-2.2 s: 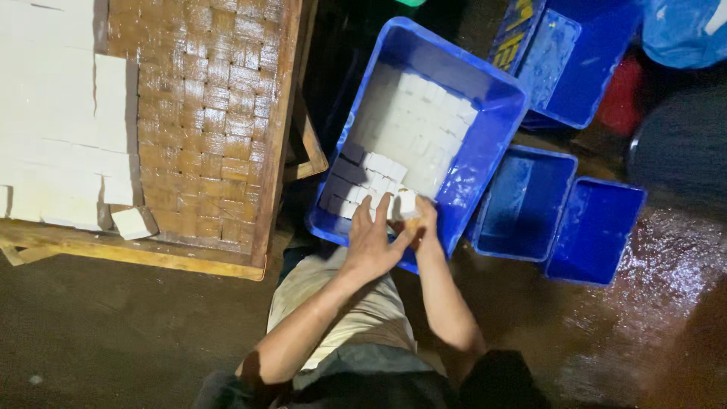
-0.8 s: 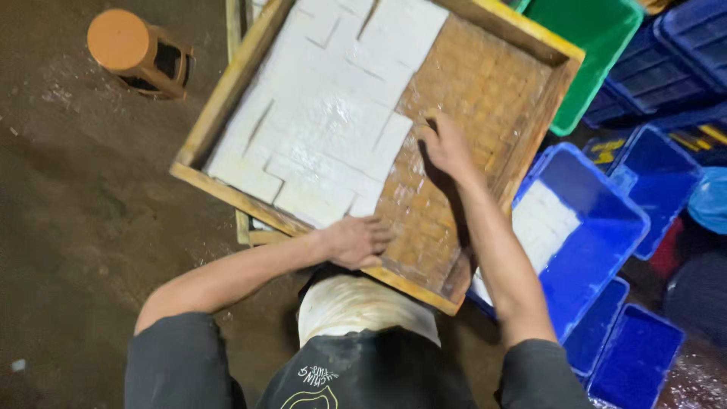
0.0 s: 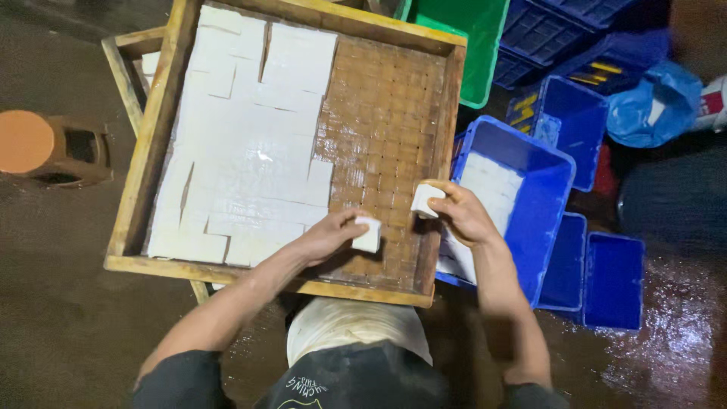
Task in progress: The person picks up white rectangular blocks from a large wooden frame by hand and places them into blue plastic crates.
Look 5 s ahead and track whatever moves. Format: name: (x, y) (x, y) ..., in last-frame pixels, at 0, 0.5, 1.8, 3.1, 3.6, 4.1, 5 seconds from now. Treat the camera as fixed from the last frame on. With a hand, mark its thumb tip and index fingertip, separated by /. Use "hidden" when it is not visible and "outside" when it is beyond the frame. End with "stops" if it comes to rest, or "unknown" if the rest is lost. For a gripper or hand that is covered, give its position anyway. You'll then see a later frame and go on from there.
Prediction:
white tofu block: (366, 234) (504, 237) hidden hidden hidden hidden hidden
white tofu blocks: (427, 200) (520, 225) hidden hidden hidden hidden hidden
stack of white tofu blocks: hidden (349, 156) (349, 156) (298, 199) (297, 209) (237, 224) (501, 226)
left hand: (365, 231)/(372, 222) (491, 216)/(491, 209) (349, 286)/(343, 274) (266, 247)/(255, 233) (288, 222)/(281, 202) (274, 221)/(287, 208) (499, 245)/(476, 210)
right hand: (431, 201)/(423, 185) (508, 232)/(501, 211) (511, 187)/(510, 186) (329, 200)/(327, 183) (327, 218)/(326, 197) (324, 242)/(321, 222) (500, 228)/(478, 211)

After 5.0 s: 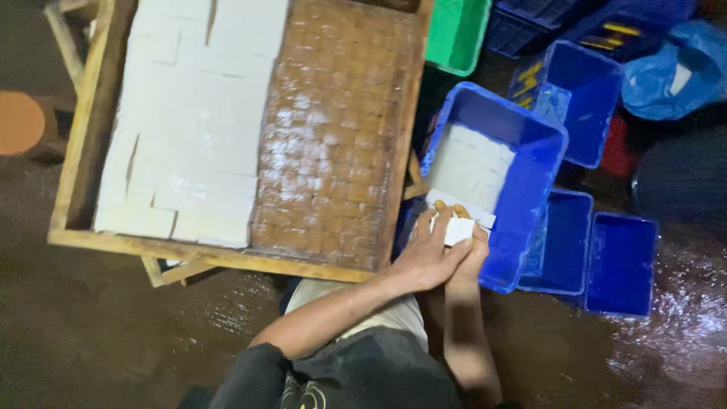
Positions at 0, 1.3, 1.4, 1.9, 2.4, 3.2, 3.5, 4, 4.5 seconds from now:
stack of white tofu blocks: hidden hidden hidden (312, 38) (309, 40) (269, 50) (249, 111) (202, 155) (229, 132)
white tofu blocks: hidden hidden hidden hidden hidden hidden (297, 70) (292, 96) (272, 98)
left hand: (463, 245)/(445, 209) (363, 258)/(352, 236) (343, 261)/(332, 241) (232, 227)/(204, 212) (224, 228)/(205, 215) (274, 57)/(266, 46) (250, 114)/(266, 101) (198, 156)/(215, 143) (236, 129)/(241, 117)
right hand: (472, 225)/(453, 207) (441, 181)/(441, 174) (464, 167)/(465, 166) (344, 67)/(343, 52) (312, 49)/(317, 38) (296, 48)/(296, 39) (293, 78)/(297, 64) (288, 99)/(293, 84) (273, 95)/(267, 88)

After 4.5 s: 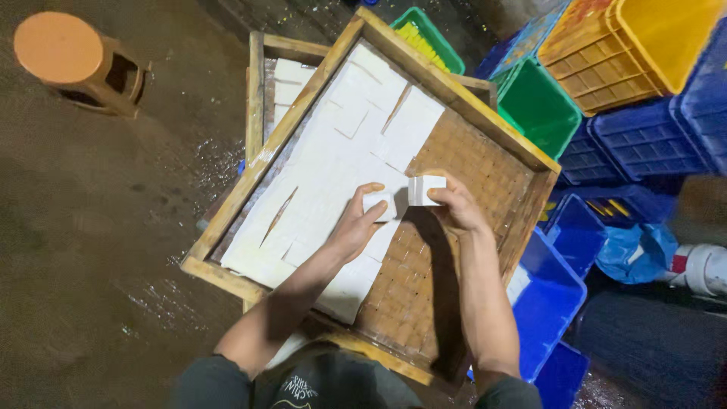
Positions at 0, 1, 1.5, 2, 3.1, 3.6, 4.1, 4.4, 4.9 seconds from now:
stack of white tofu blocks: (379, 206) (310, 260) (316, 266) (322, 284) (519, 374) (529, 369) (543, 355) (500, 337) (511, 348)
white tofu blocks: hidden (391, 206) (398, 211) (381, 227) (469, 277) (455, 279) (532, 297) (532, 297) hidden
left hand: (380, 202)/(383, 188) (319, 257)/(326, 241) (293, 241)/(321, 235) (296, 260)/(326, 255) (499, 355)/(513, 350) (508, 350)/(523, 343) (532, 327)/(510, 310) (507, 308)/(504, 298) (464, 285)/(460, 284)
right hand: (433, 191)/(422, 177) (391, 204)/(394, 188) (395, 212)/(397, 198) (380, 233)/(386, 215) (468, 282)/(472, 275) (459, 284)/(464, 269) (548, 352)/(528, 326) (508, 331)/(494, 323) (518, 343)/(506, 333)

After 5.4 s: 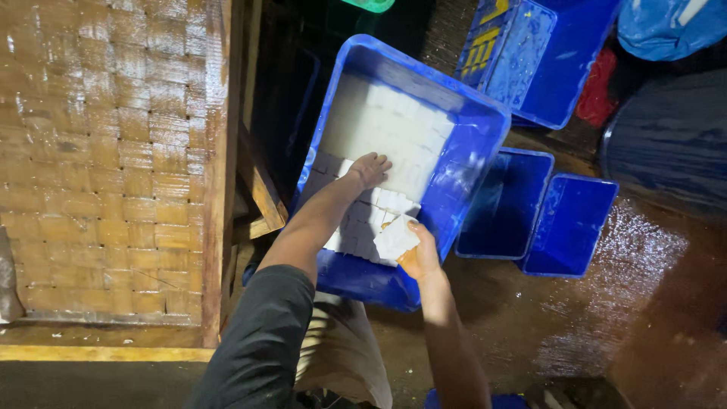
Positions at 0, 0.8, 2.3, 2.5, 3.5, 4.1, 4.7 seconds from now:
stack of white tofu blocks: (396, 239) (390, 175) hidden hidden hidden hidden hidden
left hand: (376, 180)/(378, 179) (376, 179)/(375, 169) outside outside outside outside outside
right hand: (412, 223)/(393, 217) (392, 175)/(399, 160) (48, 207)/(43, 181) outside (32, 262)/(17, 235) outside (60, 289)/(68, 263)

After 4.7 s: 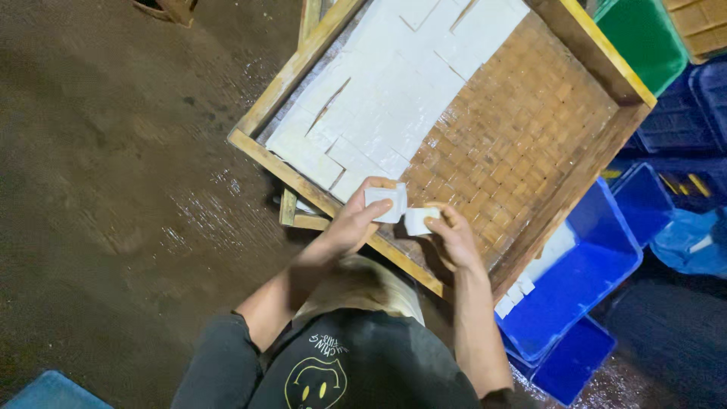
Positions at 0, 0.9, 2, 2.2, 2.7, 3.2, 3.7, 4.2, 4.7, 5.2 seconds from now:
stack of white tofu blocks: (385, 203) (557, 284) hidden hidden hidden hidden hidden hidden hidden hidden
stack of white tofu blocks: hidden hidden hidden hidden (510, 14) (493, 21) (492, 30) (483, 39) (493, 38) (461, 60)
left hand: (391, 203)/(395, 184) (559, 312)/(564, 284) (479, 257)/(469, 241) (475, 262)/(471, 246) (368, 182)/(356, 158) (352, 179)/(342, 159) (353, 182)/(344, 161) (352, 185)/(343, 161) (352, 185)/(345, 160) (379, 142)/(377, 119)
right hand: (423, 219)/(420, 204) (565, 286)/(548, 269) (530, 259)/(530, 247) (569, 246)/(566, 240) (518, 78)/(527, 64) (497, 25)/(504, 16) (483, 32)/(499, 31) (479, 39)/(485, 32) (487, 37)/(485, 33) (454, 67)/(471, 50)

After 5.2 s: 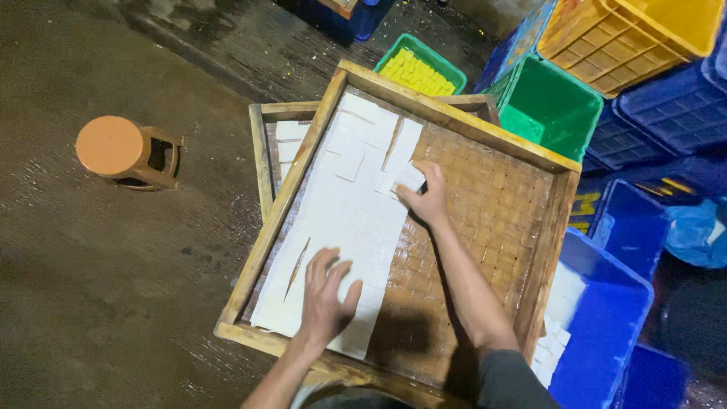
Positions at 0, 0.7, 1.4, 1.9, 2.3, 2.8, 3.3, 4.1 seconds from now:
stack of white tofu blocks: (409, 180) (351, 235) (297, 293) (309, 307) (368, 353) (557, 406) (541, 407) (523, 282)
white tofu blocks: hidden hidden (393, 198) (374, 231) (440, 218) (552, 318) (486, 269) (487, 267)
left hand: (357, 282)/(349, 264) (333, 220)/(355, 215) (266, 302)/(298, 268) (273, 304)/(307, 280) (332, 352)/(363, 322) outside/(541, 381) outside/(530, 391) (573, 405)/(563, 375)
right hand: (405, 184)/(415, 165) (394, 185)/(402, 171) (386, 205)/(389, 192) (369, 239)/(380, 217) (461, 213)/(434, 209) (564, 310)/(552, 299) (487, 271)/(488, 262) (516, 285)/(514, 277)

